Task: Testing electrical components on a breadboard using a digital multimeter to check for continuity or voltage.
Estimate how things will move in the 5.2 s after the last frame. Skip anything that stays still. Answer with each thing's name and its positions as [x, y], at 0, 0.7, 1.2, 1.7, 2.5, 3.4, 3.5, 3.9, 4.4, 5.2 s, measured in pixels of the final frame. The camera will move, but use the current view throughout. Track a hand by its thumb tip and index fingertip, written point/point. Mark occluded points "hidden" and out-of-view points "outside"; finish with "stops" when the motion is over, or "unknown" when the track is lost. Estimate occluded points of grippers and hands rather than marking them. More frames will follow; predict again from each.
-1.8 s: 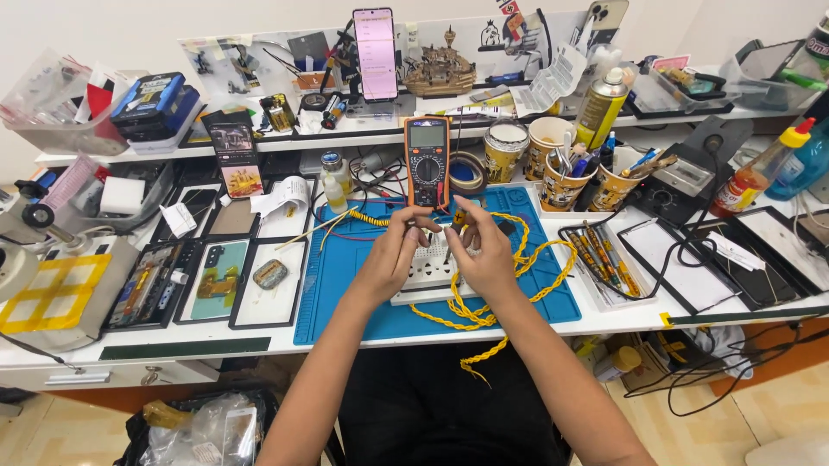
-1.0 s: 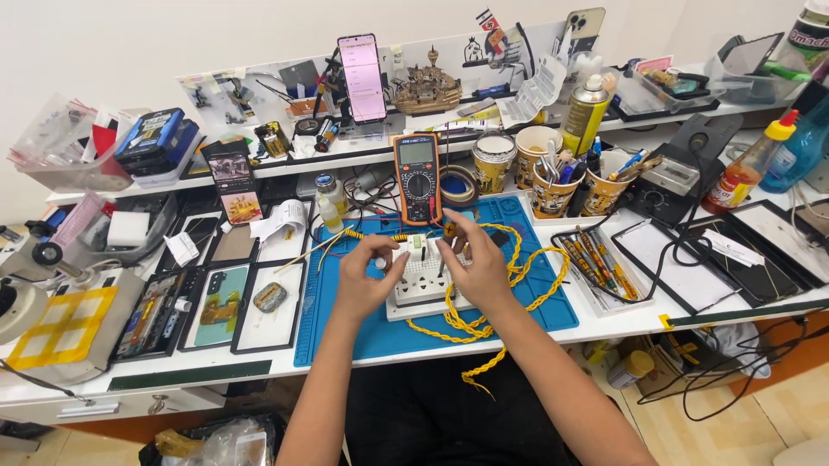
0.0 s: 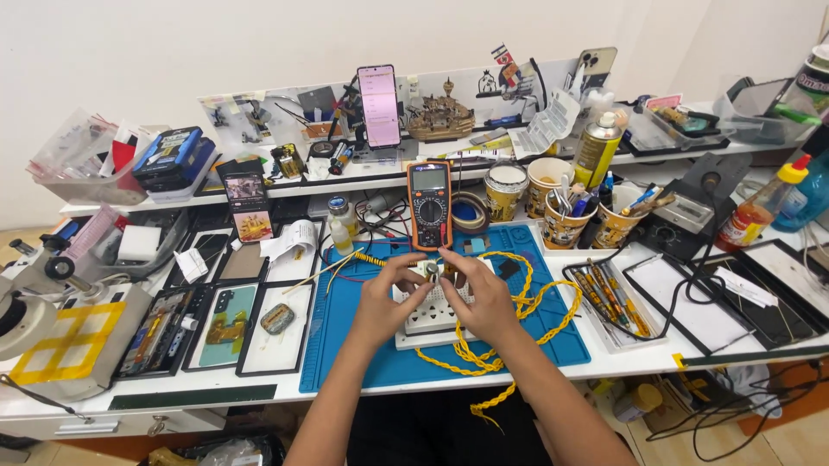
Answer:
dark precision screwdriver with silver cap: [425, 277] [391, 293] [390, 304] [391, 298] [389, 309] [390, 307] [390, 307] [390, 307] [415, 288] [425, 290]
left hand: [432, 288]/[427, 257] [415, 280]/[419, 261] [386, 266]/[357, 229] [416, 274]/[419, 267] [392, 291]/[370, 262] unknown

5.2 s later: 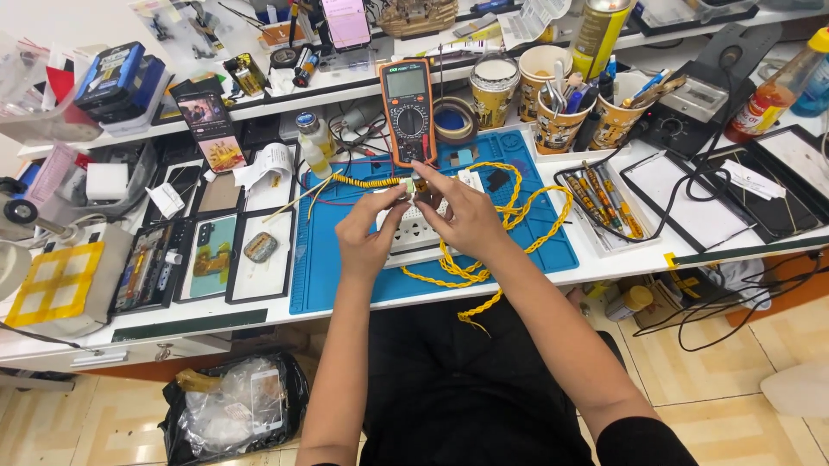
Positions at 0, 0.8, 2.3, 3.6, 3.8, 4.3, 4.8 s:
dark precision screwdriver with silver cap: [399, 207] [388, 212] [390, 207] [387, 208] [387, 207] [389, 207] [382, 208]
left hand: [402, 199]/[402, 182] [392, 196]/[378, 171] [398, 218]/[389, 178] [400, 213]/[388, 179] [399, 213]/[387, 184] [391, 210]/[387, 178] [387, 207]/[372, 178]
right hand: [422, 205]/[417, 165] [421, 205]/[414, 174] [429, 193]/[419, 168] [431, 195]/[416, 171] [436, 194]/[421, 173] [424, 199]/[424, 168] [430, 196]/[423, 170]

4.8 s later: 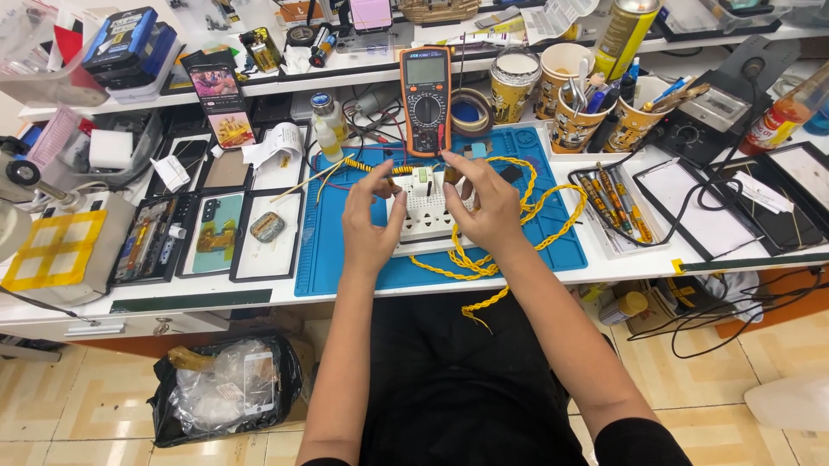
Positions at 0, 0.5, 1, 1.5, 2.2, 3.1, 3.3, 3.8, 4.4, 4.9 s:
left hand: [403, 195]/[390, 163] [410, 200]/[394, 165] [417, 204]/[402, 166] [412, 204]/[401, 168] [409, 201]/[401, 169] [362, 254]/[381, 227] unknown
right hand: [446, 186]/[443, 159] [449, 188]/[442, 162] [452, 189]/[440, 167] [445, 192]/[439, 169] [444, 189]/[437, 167] [437, 188]/[438, 155] [434, 190]/[433, 158] [432, 195]/[431, 157] [440, 198]/[435, 161] [443, 192]/[436, 157]

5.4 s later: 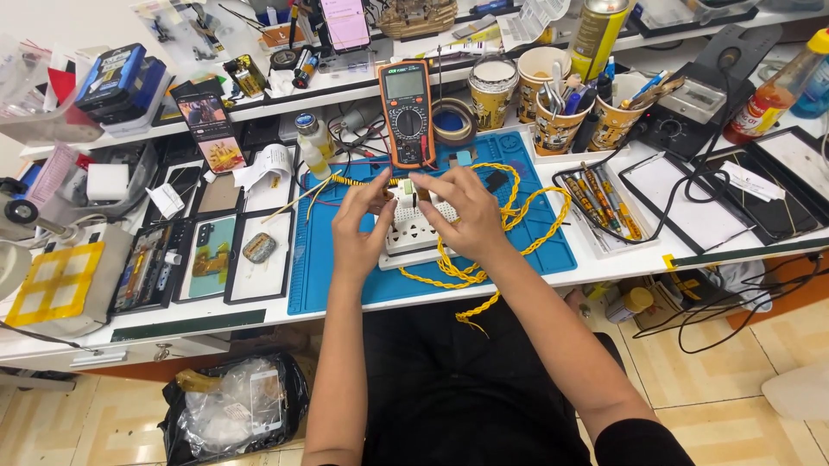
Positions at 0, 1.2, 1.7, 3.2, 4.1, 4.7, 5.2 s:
dark precision screwdriver with silver cap: [387, 207] [401, 217] [408, 216] [380, 243] hidden hidden hidden
amber-handled precision screwdriver: [422, 195] [420, 195] [433, 187] hidden [429, 185] [444, 190] [457, 194]
left hand: [392, 202]/[386, 170] [412, 222]/[410, 204] [413, 223]/[413, 212] [350, 192]/[378, 226] [413, 192]/[420, 224] [408, 174]/[408, 207] [404, 178]/[405, 219]
right hand: [420, 202]/[413, 177] [420, 203]/[408, 174] [429, 193]/[434, 160] [427, 166]/[429, 207] [446, 156]/[420, 189] [432, 175]/[431, 216] [476, 157]/[475, 194]

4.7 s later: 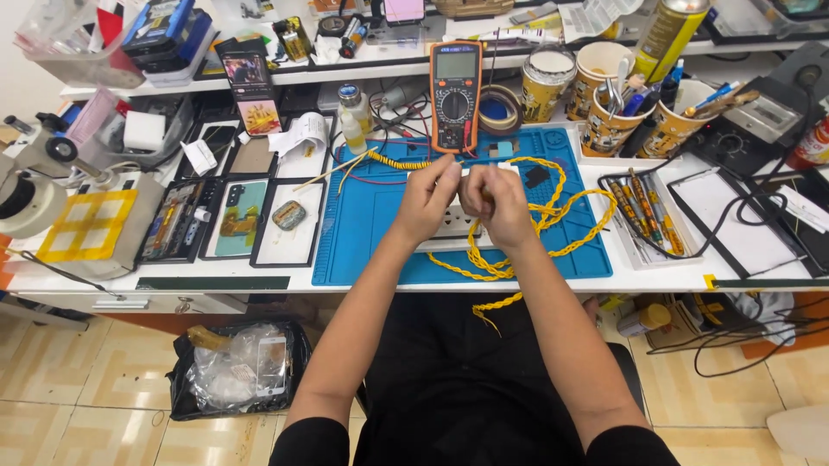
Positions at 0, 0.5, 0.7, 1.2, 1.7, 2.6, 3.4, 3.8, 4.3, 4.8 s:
amber-handled precision screwdriver: [495, 181] [507, 186] [528, 177] [503, 163] [499, 171] hidden hidden [493, 168] [493, 167] [488, 187]
left hand: [459, 160]/[453, 194] [454, 163]/[448, 206] [456, 167]/[445, 198] [457, 166]/[450, 198] [455, 164]/[443, 193] [447, 158]/[447, 200] [415, 104]/[409, 138] [420, 129]/[422, 158] [438, 134]/[443, 151] [442, 132]/[454, 138]
right hand: [485, 164]/[476, 206] [534, 150]/[526, 189] [551, 142]/[536, 178] [505, 126]/[510, 154] [502, 133]/[507, 162] [467, 153]/[470, 188] [478, 142]/[483, 176] [490, 133]/[488, 169] [492, 137]/[485, 167] [498, 133]/[500, 164]

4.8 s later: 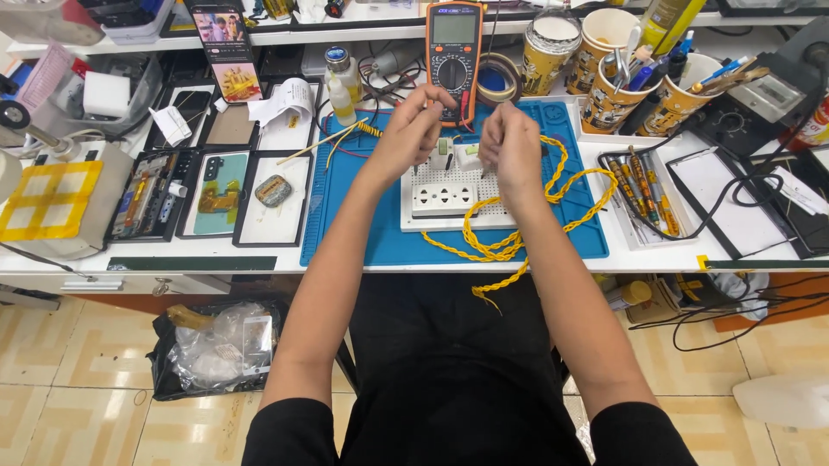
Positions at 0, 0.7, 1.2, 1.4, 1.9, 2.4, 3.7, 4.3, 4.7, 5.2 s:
amber-handled precision screwdriver: [488, 164] [499, 147] [493, 146] [495, 147] [489, 158] [490, 157] [478, 169] [480, 170] [491, 148] [488, 145]
left hand: [441, 104]/[453, 110] [420, 109]/[441, 107] [420, 108]/[441, 106] [419, 102]/[439, 105] [417, 109]/[442, 108] [417, 108]/[441, 108] [442, 137]/[470, 132] [424, 114]/[446, 100] stops
right hand: [501, 106]/[502, 140] [522, 129]/[490, 127] [485, 137]/[488, 124] [479, 138]/[488, 132] [467, 153]/[480, 140] [464, 151]/[483, 137] [495, 123]/[487, 157] [492, 124]/[485, 159] [508, 109]/[491, 149] [452, 153]/[479, 150]

